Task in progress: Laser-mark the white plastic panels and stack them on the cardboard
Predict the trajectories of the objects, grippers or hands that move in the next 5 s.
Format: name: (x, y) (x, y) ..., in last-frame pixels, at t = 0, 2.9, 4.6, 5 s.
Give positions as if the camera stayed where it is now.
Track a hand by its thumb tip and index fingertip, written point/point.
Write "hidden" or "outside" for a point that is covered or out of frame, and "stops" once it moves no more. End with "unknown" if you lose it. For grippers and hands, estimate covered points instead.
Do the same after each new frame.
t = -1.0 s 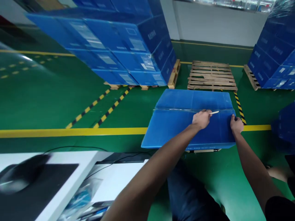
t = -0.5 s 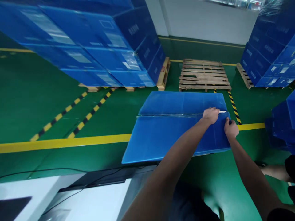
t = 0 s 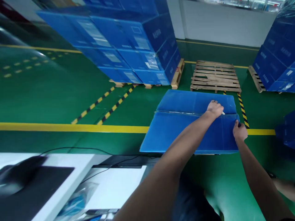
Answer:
slim utility knife: (222, 112) hidden outside outside
sliding tray with black keyboard: (113, 187) (113, 187) (113, 187) outside

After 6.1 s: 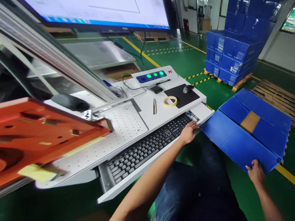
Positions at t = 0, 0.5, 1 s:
sliding tray with black keyboard: (152, 149) (152, 151) (156, 157)
left hand: (194, 130)/(199, 128) (197, 132)/(201, 131) (204, 139)/(207, 138)
right hand: (249, 165)/(252, 164) (245, 160)/(252, 159) (251, 151)/(252, 156)

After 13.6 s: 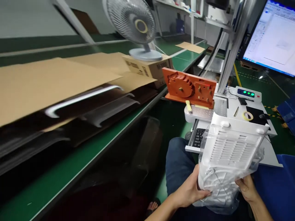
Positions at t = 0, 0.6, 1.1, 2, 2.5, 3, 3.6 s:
white vented plastic panel: (228, 161) (219, 168) (221, 173) (210, 56) (216, 133) (204, 108) (192, 88)
clear plastic bag: (227, 172) (236, 178) (248, 180) (266, 162) (262, 132) (251, 141) (228, 129)
left hand: (209, 195)/(208, 162) (184, 150)/(183, 138) (147, 146)/(153, 148) (210, 127)/(215, 128) (182, 133)/(171, 127) unknown

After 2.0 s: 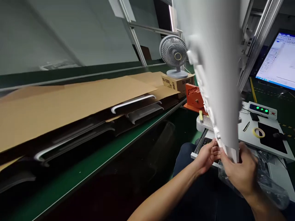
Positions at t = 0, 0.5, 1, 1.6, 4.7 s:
white vented plastic panel: (217, 80) (215, 142) (211, 118) (203, 101) (204, 102)
clear plastic bag: (260, 181) (265, 150) (254, 159) (233, 143) outside
left hand: (214, 137)/(220, 140) (189, 139)/(182, 132) unknown
right hand: (225, 147)/(229, 152) (260, 159)/(254, 160) (252, 132)/(261, 129) (227, 114)/(230, 118) (272, 190)/(272, 192)

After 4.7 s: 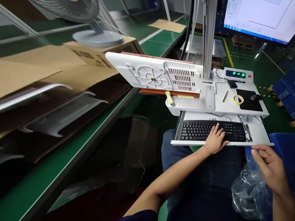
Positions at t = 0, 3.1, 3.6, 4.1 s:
clear plastic bag: (251, 193) (212, 135) (210, 135) (194, 136)
left hand: (229, 142)/(225, 133) (208, 152)/(208, 142) (213, 153)/(210, 136) (190, 152)/(193, 143)

